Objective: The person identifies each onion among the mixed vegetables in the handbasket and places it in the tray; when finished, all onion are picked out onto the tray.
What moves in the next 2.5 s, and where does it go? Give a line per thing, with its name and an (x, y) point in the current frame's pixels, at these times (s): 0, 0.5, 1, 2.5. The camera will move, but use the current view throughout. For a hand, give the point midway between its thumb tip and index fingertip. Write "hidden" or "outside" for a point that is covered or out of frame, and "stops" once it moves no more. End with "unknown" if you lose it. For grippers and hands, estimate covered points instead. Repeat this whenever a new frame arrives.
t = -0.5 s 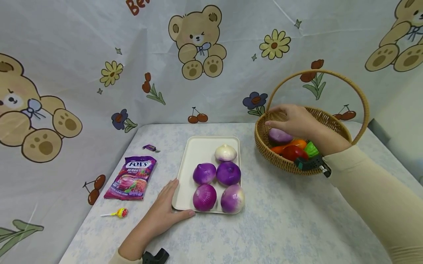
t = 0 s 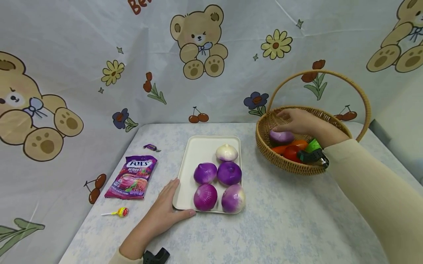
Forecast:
pale purple onion: (282, 136) (281, 135) (283, 134) (211, 134)
right hand: (278, 124) (282, 132) (282, 132) (214, 131)

